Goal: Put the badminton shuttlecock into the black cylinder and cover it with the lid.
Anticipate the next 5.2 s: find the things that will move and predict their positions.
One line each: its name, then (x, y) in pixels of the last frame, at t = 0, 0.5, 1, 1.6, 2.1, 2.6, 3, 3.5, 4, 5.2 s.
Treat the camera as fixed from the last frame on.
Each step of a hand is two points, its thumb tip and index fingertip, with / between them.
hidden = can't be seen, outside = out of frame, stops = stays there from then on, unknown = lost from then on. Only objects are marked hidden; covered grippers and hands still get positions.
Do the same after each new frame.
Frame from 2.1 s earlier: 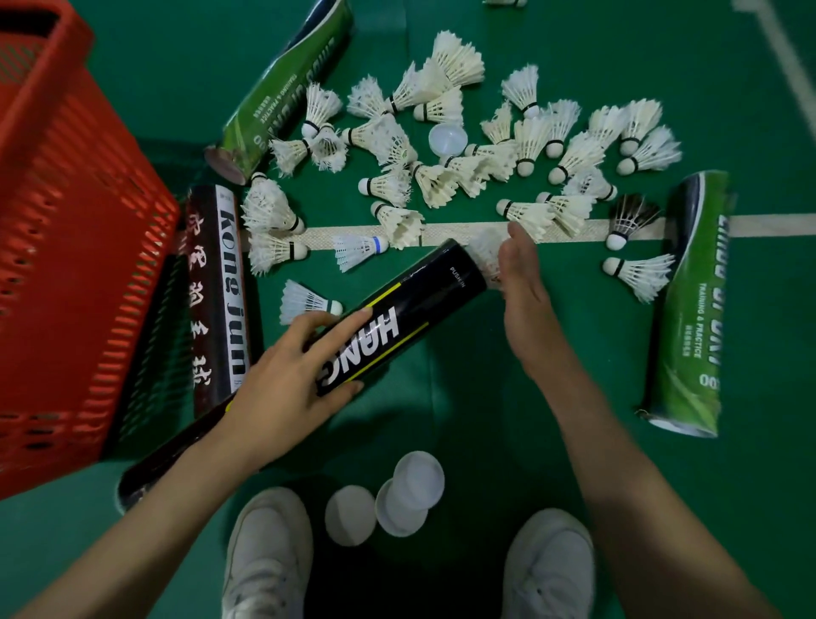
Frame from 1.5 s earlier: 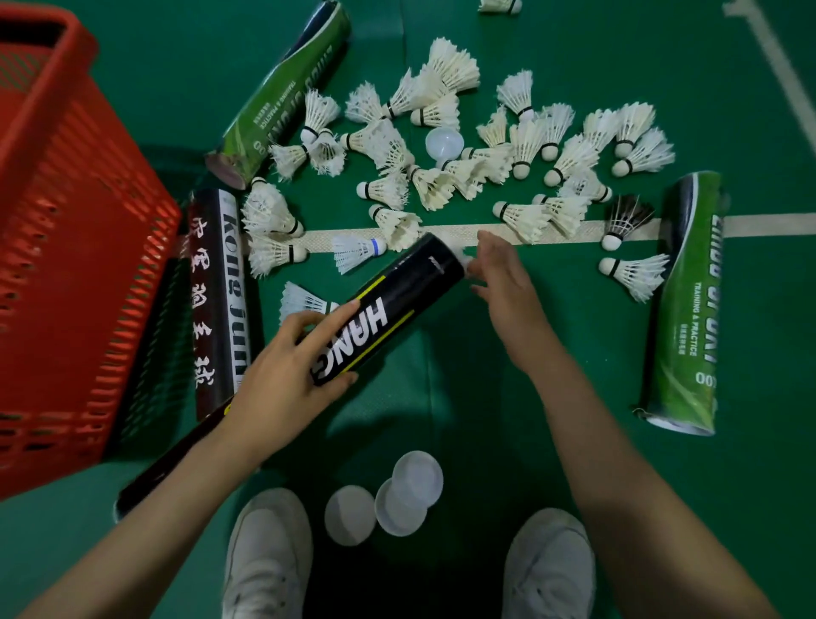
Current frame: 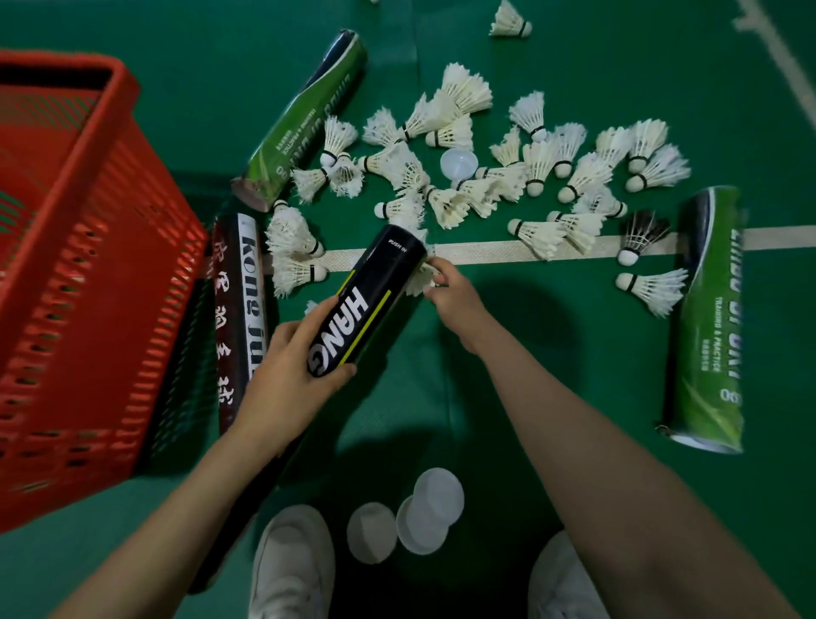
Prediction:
black shuttlecock tube: (319, 376) (314, 378) (408, 306) (431, 319) (397, 340) (390, 339) (383, 341) (385, 316) (378, 266) (379, 350)
white plastic lid: (439, 495) (439, 495) (439, 495) (439, 495) (439, 495) (439, 495) (439, 495) (439, 495) (439, 495) (458, 438)
white feather shuttlecock: (411, 227) (397, 230) (495, 85) (486, 165) (440, 170) (406, 144) (389, 157) hidden hidden hidden
white feather shuttlecock: (422, 277) (431, 270) (572, 163) hidden hidden hidden hidden hidden (512, 223) (462, 323)
left hand: (354, 363)/(336, 288) (354, 371)/(309, 286) (447, 329)/(404, 245) (474, 356)/(426, 255) (479, 307)/(412, 206) (466, 306)/(411, 217) (458, 308)/(405, 213) (450, 291)/(394, 222) (413, 214)/(366, 217) (410, 325)/(361, 306)
right hand: (429, 293)/(421, 259) (434, 253)/(446, 253) (560, 155)/(585, 104) outside (729, 13)/outside (457, 105)/outside (440, 160)/(364, 45) outside (546, 218)/(533, 208) (478, 416)/(475, 415)

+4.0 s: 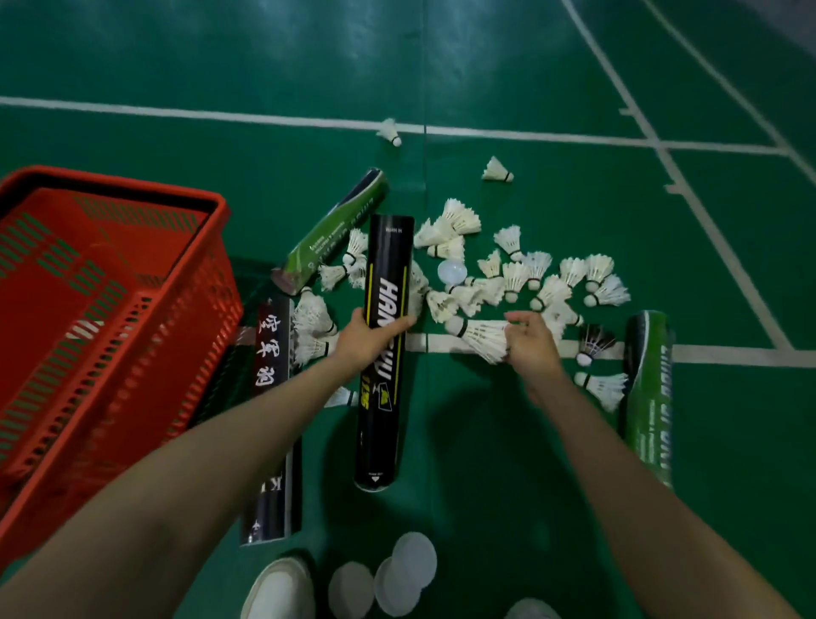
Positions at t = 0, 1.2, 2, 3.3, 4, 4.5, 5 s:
black shuttlecock tube: (384, 351) (375, 423) (358, 521) (357, 504) (347, 499) (354, 478) (380, 431)
white plastic lid: (414, 559) (435, 505) (486, 408) (467, 387) (457, 387) hidden hidden
white feather shuttlecock: (481, 336) (445, 404) stops
left hand: (413, 317)/(378, 312) (403, 399)/(364, 380) (412, 497)/(399, 452) (404, 492)/(395, 450) (401, 480)/(396, 443) (410, 440)/(382, 405) (370, 418)/(368, 389)
right hand: (509, 328)/(501, 320) (453, 485)/(452, 484) (479, 401)/(472, 397) (476, 381)/(449, 371) (461, 378)/(444, 373) (435, 353)/(451, 338) (379, 388)/(430, 372)

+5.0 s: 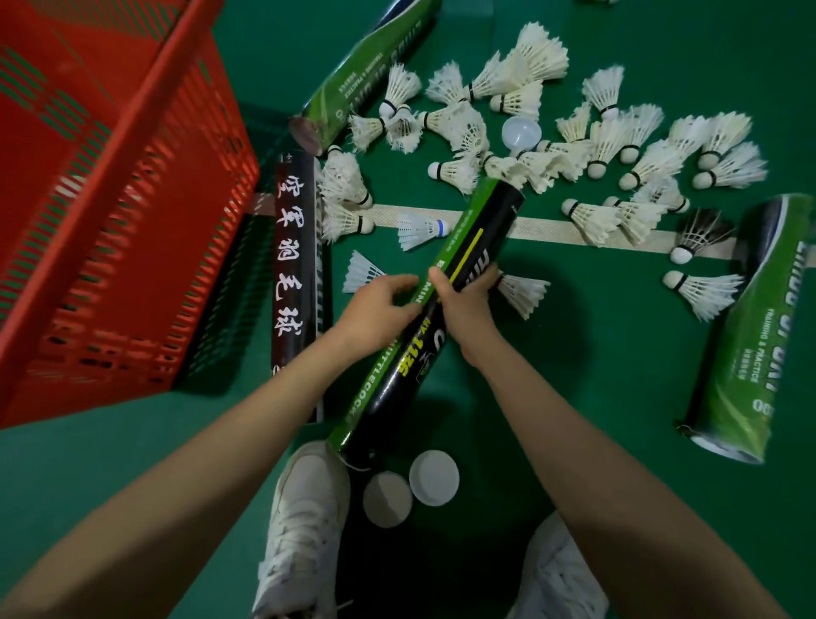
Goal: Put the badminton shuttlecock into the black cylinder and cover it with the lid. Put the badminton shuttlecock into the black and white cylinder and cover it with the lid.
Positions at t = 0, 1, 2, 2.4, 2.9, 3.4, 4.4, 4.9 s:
black and white shuttlecock tube: (298, 283) (407, 247) (509, 317) (517, 329) (544, 370) (563, 354) (571, 367) (573, 380)
white plastic shuttlecock with black band: (363, 273) (363, 273) (363, 273) (373, 274) (398, 229) hidden hidden hidden
white shuttlecock with blue band: (422, 230) (422, 230) (422, 230) (422, 230) (422, 230) (422, 230) (420, 229) (448, 256)
left hand: (415, 306)/(412, 273) (436, 254)/(411, 226) (494, 273)/(473, 265) (369, 268)/(348, 245) (383, 231)/(378, 239) (451, 226)/(468, 210) (409, 227)/(413, 222) (437, 261)/(443, 235)
right hand: (427, 272)/(489, 258) (456, 252)/(443, 254) (481, 342)/(504, 279) (495, 360)/(515, 288) (510, 387)/(535, 317) (522, 377)/(548, 304) (529, 381)/(555, 314) (534, 397)/(562, 324)

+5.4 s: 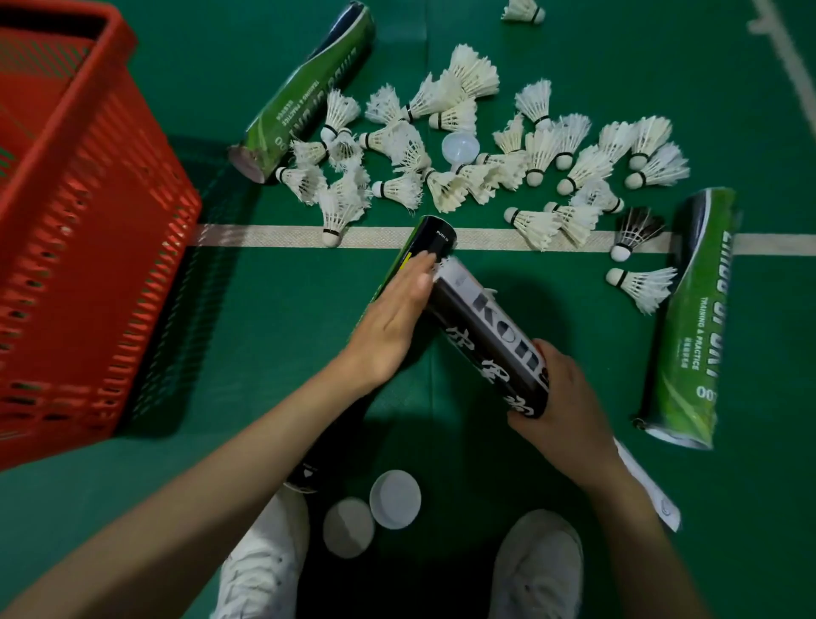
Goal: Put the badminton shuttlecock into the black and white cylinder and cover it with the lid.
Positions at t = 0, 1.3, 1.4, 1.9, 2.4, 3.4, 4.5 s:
black and white shuttlecock tube: (542, 393) (515, 383) (507, 379) (492, 359) (491, 339) (489, 360) (518, 330)
white feather shuttlecock: (338, 217) (338, 217) (338, 217) (338, 217) (349, 194) (371, 227) hidden
left hand: (428, 270)/(437, 252) (386, 250)/(383, 222) (385, 254)/(388, 226) (344, 213)/(374, 218) (335, 226)/(338, 167) (355, 229)/(348, 235) (408, 224)/(411, 178)
right hand: (508, 411)/(532, 338) (484, 406)/(507, 327) (476, 403)/(499, 322) (461, 379)/(485, 302) (458, 349)/(484, 283) (455, 378)/(481, 300) (487, 339)/(523, 278)

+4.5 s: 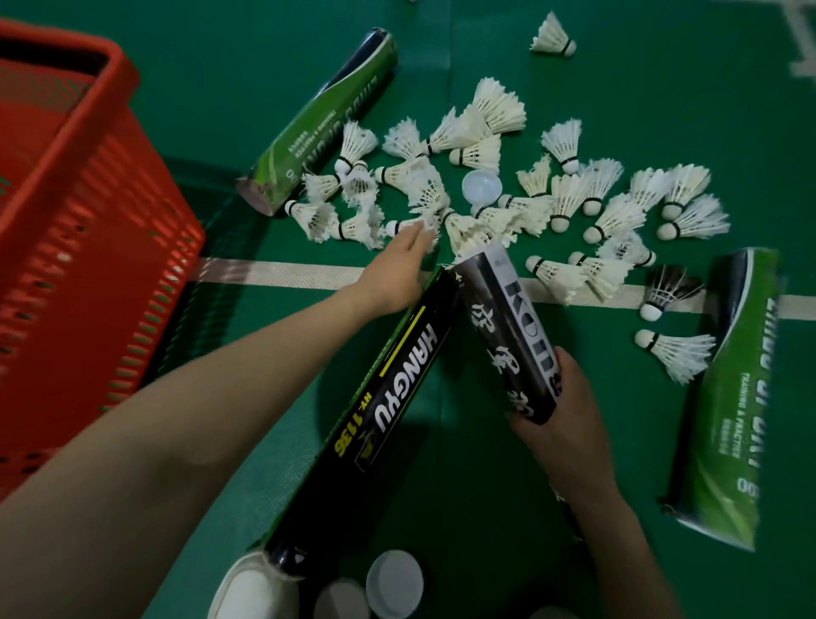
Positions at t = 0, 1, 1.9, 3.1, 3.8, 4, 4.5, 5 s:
black and white shuttlecock tube: (539, 406) (529, 424) (513, 452) (501, 420) (508, 420) (508, 431) (504, 451) (503, 453)
white feather shuttlecock: (360, 227) (360, 227) (360, 227) (360, 227) (366, 262) (351, 267) (348, 305) hidden
white feather shuttlecock: (414, 228) (388, 263) (396, 304) hidden hidden hidden hidden hidden
left hand: (423, 274)/(428, 224) (401, 272)/(386, 273) (374, 294)/(391, 299) (359, 255)/(365, 243) (368, 273)/(355, 271) (357, 265)/(357, 272) (373, 306)/(360, 289) (378, 311)/(420, 282)
right hand: (504, 412)/(547, 346) (489, 432)/(531, 358) (475, 467)/(512, 385) (466, 426)/(497, 350) (469, 425)/(505, 351) (469, 441)/(505, 362) (465, 466)/(500, 383) (459, 472)/(492, 387)

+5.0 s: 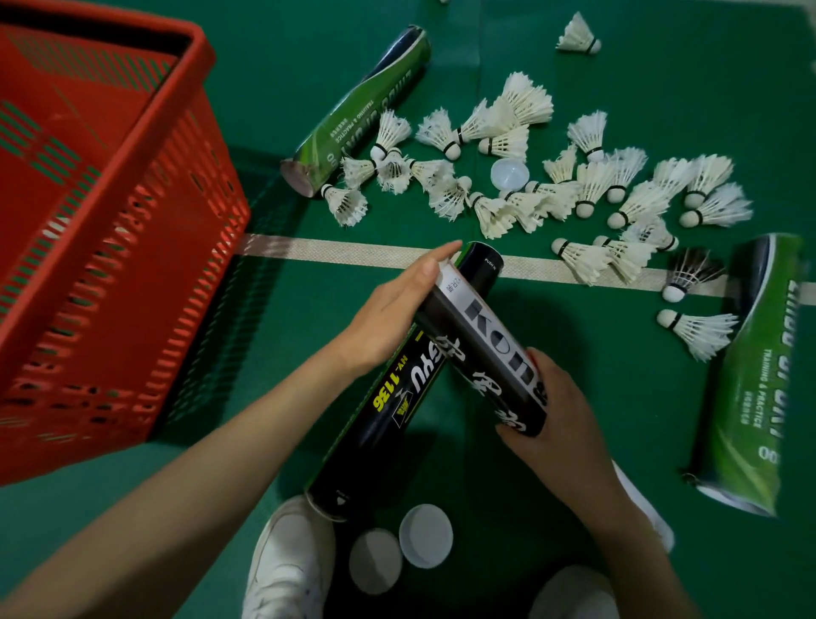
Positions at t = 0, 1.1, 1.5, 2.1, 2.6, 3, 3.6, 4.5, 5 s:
black and white shuttlecock tube: (535, 408) (521, 371) (518, 377) (532, 412) (537, 417) (546, 403) (581, 366) (565, 384) (553, 416)
white feather shuttlecock: (344, 203) (344, 203) (365, 208) (418, 229) (438, 256) hidden hidden hidden hidden
white feather shuttlecock: (491, 213) (491, 213) (491, 213) (491, 213) (491, 213) (491, 213) (494, 209) (468, 194) (473, 243)
left hand: (435, 256)/(466, 240) (347, 247)/(329, 200) (348, 239)/(349, 214) (399, 228)/(391, 222) (424, 236)/(444, 215) (450, 232)/(479, 232) (489, 239)/(494, 221) (450, 180)/(446, 190) (465, 226)/(485, 212)
right hand: (493, 426)/(525, 348) (486, 380)/(519, 313) (481, 381)/(517, 315) (493, 420)/(529, 344) (494, 427)/(535, 349) (501, 408)/(541, 335) (543, 363)/(579, 318) (520, 381)/(568, 319) (510, 418)/(555, 345)

